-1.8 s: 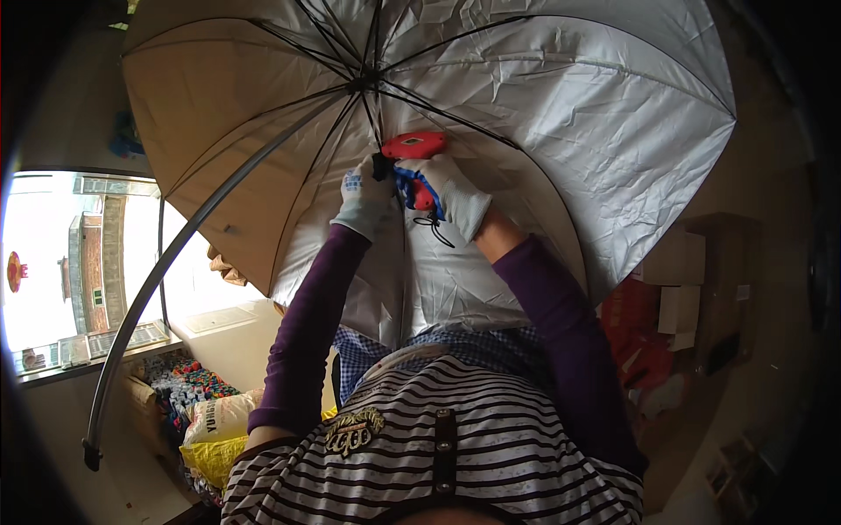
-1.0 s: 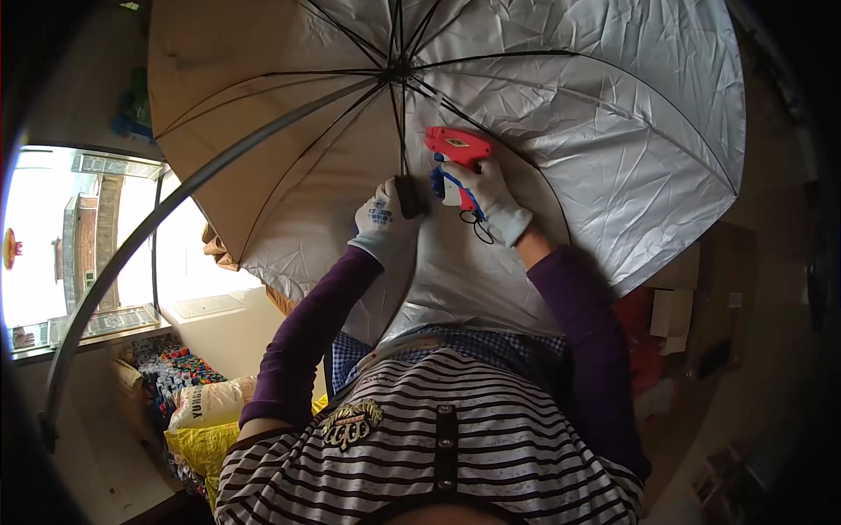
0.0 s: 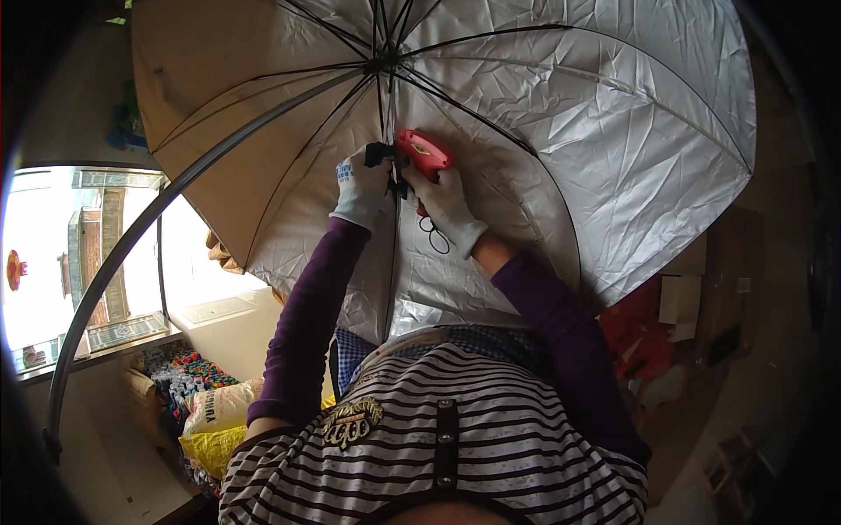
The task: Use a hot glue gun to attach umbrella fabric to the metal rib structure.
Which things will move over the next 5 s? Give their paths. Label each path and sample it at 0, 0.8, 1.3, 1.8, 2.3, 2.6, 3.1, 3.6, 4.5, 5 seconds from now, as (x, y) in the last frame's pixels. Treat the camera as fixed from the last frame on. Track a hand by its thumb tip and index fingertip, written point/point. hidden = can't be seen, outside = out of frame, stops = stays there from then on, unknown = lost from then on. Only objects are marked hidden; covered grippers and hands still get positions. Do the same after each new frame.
open silver umbrella: (385, 62) (384, 63) (383, 65) (379, 67) (376, 66) (379, 65) (367, 34) (390, 55) stops
red glue gun with gold label: (423, 157) (422, 159) (433, 156) (430, 153) (423, 151) (421, 147) (443, 146) (484, 149) (440, 138) (443, 144)
left hand: (385, 160)/(386, 153) (385, 157)/(387, 149) (384, 160)/(387, 153) (382, 158)/(387, 152) (383, 160)/(388, 152) (385, 161)/(388, 153) (362, 136)/(355, 129) (449, 195)/(414, 162) (405, 142)/(408, 136) (403, 143)/(407, 135)
right hand: (407, 173)/(409, 182) (406, 171)/(408, 175) (427, 163)/(419, 152) (422, 158)/(411, 151) (410, 154)/(398, 154) (406, 146)/(396, 152) (425, 150)/(412, 155) (475, 160)/(473, 148) (427, 149)/(428, 149) (430, 155)/(430, 151)

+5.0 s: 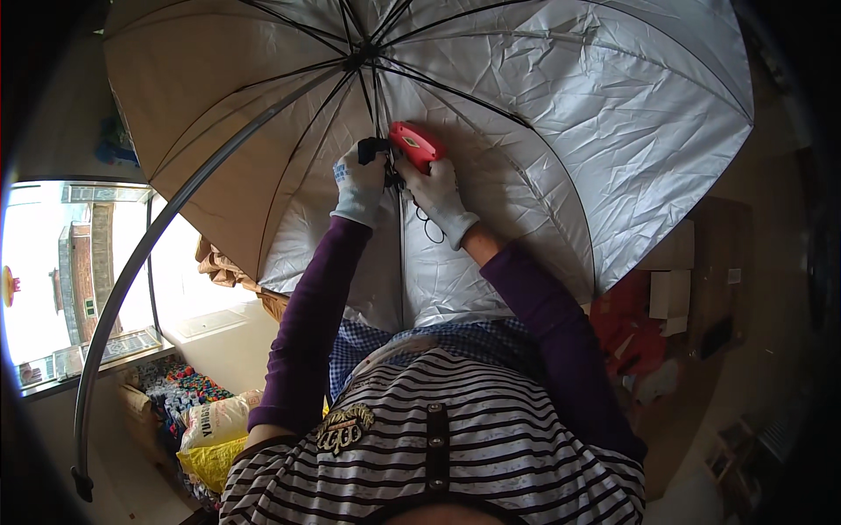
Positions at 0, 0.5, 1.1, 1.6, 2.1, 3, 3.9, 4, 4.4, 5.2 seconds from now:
open silver umbrella: (361, 56) (358, 57) (361, 60) (356, 59) (357, 36) (381, 76) (379, 77) (378, 76) (377, 79) (386, 75)
red glue gun with gold label: (415, 148) (421, 145) (422, 143) (414, 136) (419, 132) (452, 153) (418, 169) (417, 174) (417, 174) (437, 164)
left hand: (376, 149)/(381, 142) (376, 149)/(382, 142) (379, 150)/(384, 145) (376, 151)/(379, 144) (370, 136)/(363, 126) (421, 220)/(394, 192) (386, 177)/(385, 170) (384, 175)/(384, 170) (384, 176)/(385, 172) (389, 171)/(389, 165)
right hand: (402, 160)/(402, 156) (408, 159)/(406, 149) (415, 149)/(407, 141) (400, 134)/(389, 139) (408, 129)/(393, 132) (437, 170)/(436, 163) (401, 180)/(405, 191) (403, 185)/(408, 196) (403, 185)/(407, 195) (428, 177)/(416, 164)

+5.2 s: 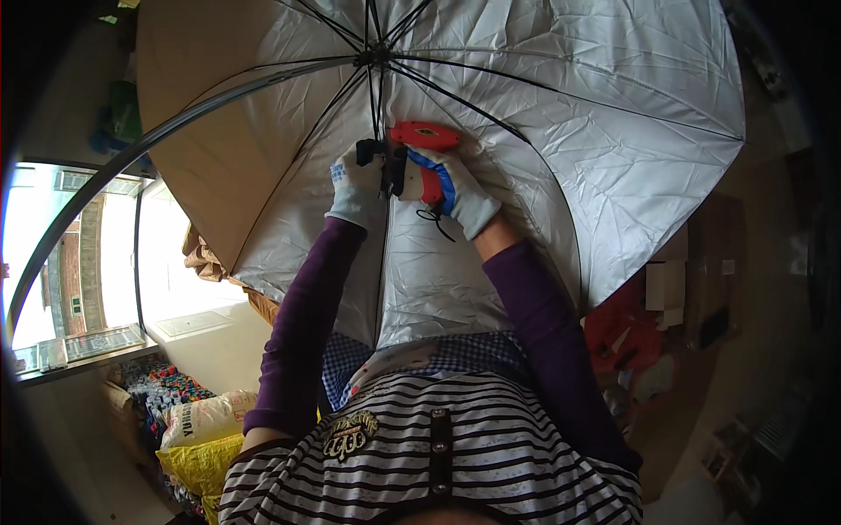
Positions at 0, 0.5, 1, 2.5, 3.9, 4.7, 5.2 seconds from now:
open silver umbrella: (376, 56) (363, 61) (361, 63) (373, 58) (395, 55) (395, 58) (389, 60)
red glue gun with gold label: (424, 143) (414, 143) (404, 140) (526, 117) (429, 150) (442, 142) (440, 139)
left hand: (376, 150)/(376, 144) (366, 156)/(369, 152) (377, 160)/(378, 157) (416, 184)/(401, 161) (396, 151)/(395, 148) (396, 149)/(399, 149) (389, 153)/(395, 150)
right hand: (415, 156)/(403, 144) (410, 152)/(394, 146) (392, 153)/(383, 156) (506, 115)/(509, 106) (413, 160)/(416, 167) (442, 145)/(426, 138) (434, 139)/(420, 137)

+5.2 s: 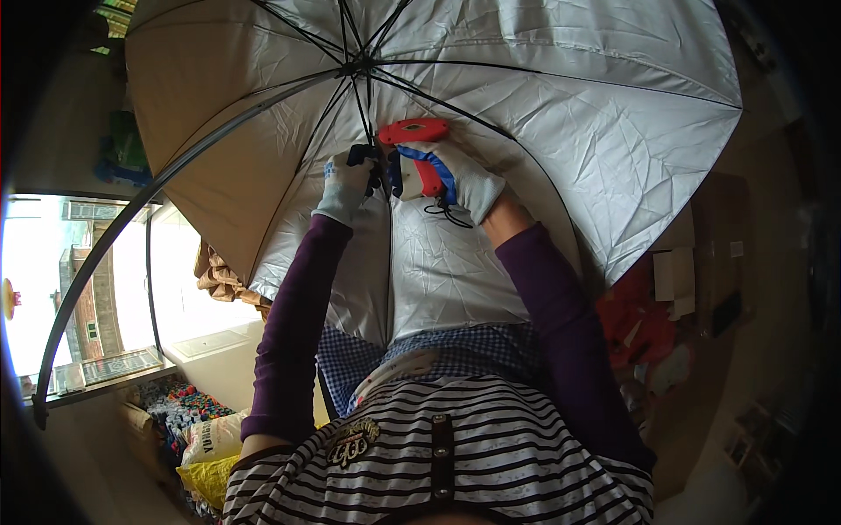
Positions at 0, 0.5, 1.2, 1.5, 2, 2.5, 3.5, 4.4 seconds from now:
open silver umbrella: (360, 66) (360, 61) (358, 71) (366, 40) (377, 65) (372, 64) (362, 73) (367, 71)
red glue gun with gold label: (414, 139) (413, 137) (477, 145) (492, 139) (449, 155) (414, 142) (417, 144) (458, 216)
left hand: (370, 159)/(376, 156) (377, 159)/(370, 149) (429, 180)/(406, 156) (401, 166)/(384, 142) (389, 185)/(380, 162) (384, 161)/(379, 152) (376, 164)/(379, 164) (380, 173)/(371, 165)
right hand: (406, 140)/(395, 140) (403, 138)/(391, 141) (462, 159)/(462, 146) (473, 141)/(470, 133) (441, 160)/(439, 149) (400, 149)/(403, 165) (413, 168)/(397, 153) (448, 220)/(434, 225)

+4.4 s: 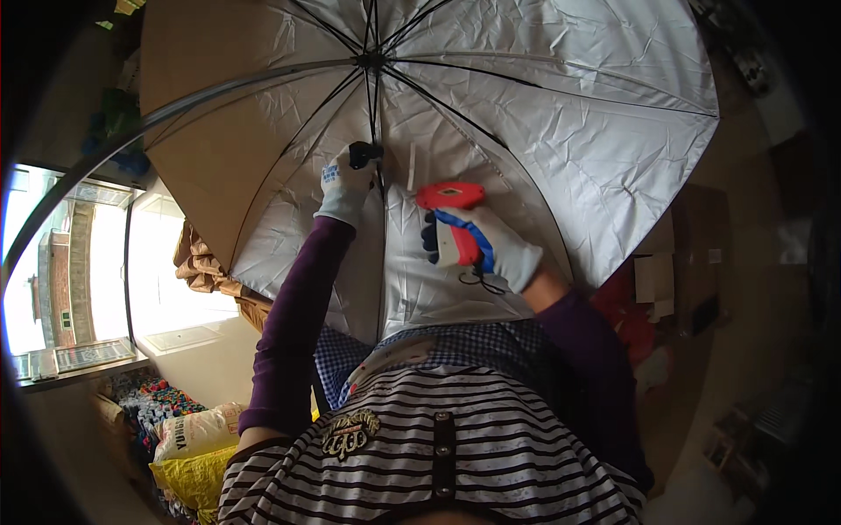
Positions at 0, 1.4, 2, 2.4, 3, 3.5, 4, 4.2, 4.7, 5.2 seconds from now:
open silver umbrella: (372, 60) (347, 49) (355, 48) (358, 48) (368, 57) (360, 54) (356, 56) (358, 51) (353, 53) (330, 45)
red glue gun with gold label: (451, 205) (609, 289) (599, 287) (599, 287) hidden hidden hidden hidden hidden hidden
red glue gun with white label: hidden (646, 339) (646, 339) (648, 337) (641, 184) (401, 193) (400, 197) (410, 190) (406, 187) (421, 139)
left hand: (375, 160)/(366, 153) (350, 178)/(351, 175) (359, 175)/(356, 174) (360, 173)/(359, 172) (375, 147)/(370, 144) (377, 149)/(370, 157) (369, 155)/(370, 163) (371, 150)/(372, 153) (374, 159)/(374, 165) (286, 106)/(276, 101)
right hand: (445, 206)/(429, 211) (598, 281)/(622, 276) (609, 315)/(621, 325) (632, 324)/(631, 328) (630, 194)/(601, 151) (383, 197)/(384, 208) (382, 203)/(383, 207) (394, 194)/(394, 197) (390, 217)/(390, 205) (404, 158)/(405, 149)

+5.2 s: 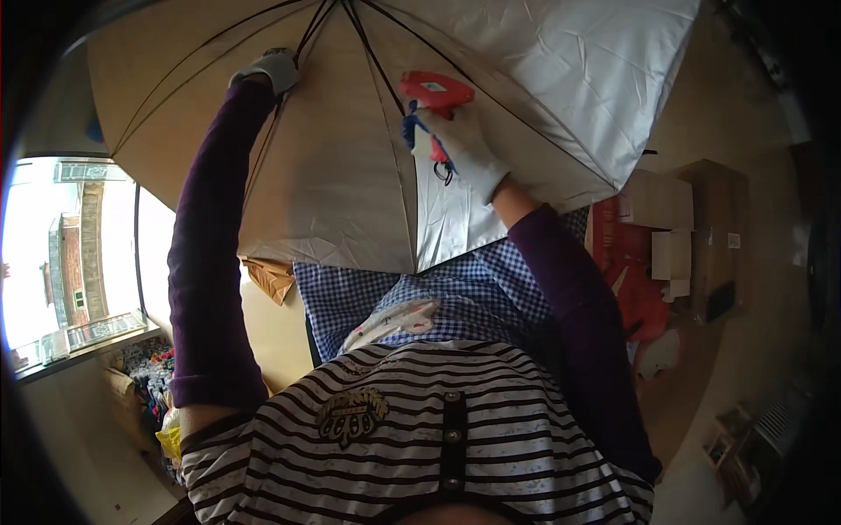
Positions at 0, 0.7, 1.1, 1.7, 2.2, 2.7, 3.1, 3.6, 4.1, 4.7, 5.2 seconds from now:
open silver umbrella: (342, 7) outside outside outside outside outside (377, 7) (379, 3) (378, 5) (374, 0) outside
red glue gun with white label: (436, 100) (437, 117) (428, 126) (432, 123) (429, 119) (417, 102) (430, 119) (420, 144) (424, 141) (417, 133) (396, 127)
left hand: (295, 68)/(285, 63) (393, 86)/(393, 91) (390, 84)/(391, 96) (390, 87)/(394, 93) (387, 92)/(390, 98) (311, 67)/(308, 67) (376, 99)/(353, 88) (390, 100)/(389, 106) (385, 97)/(386, 103) (386, 92)/(387, 100) (312, 62)/(305, 72)
right hand: (418, 119)/(419, 111) (421, 130)/(423, 135) (411, 138)/(412, 142) (417, 144)/(415, 130) (416, 125)/(410, 132) (407, 117)/(404, 113) (414, 133)/(414, 136) (404, 153)/(408, 167) (408, 147)/(410, 155) (403, 130)/(399, 142) (384, 143)/(379, 139)

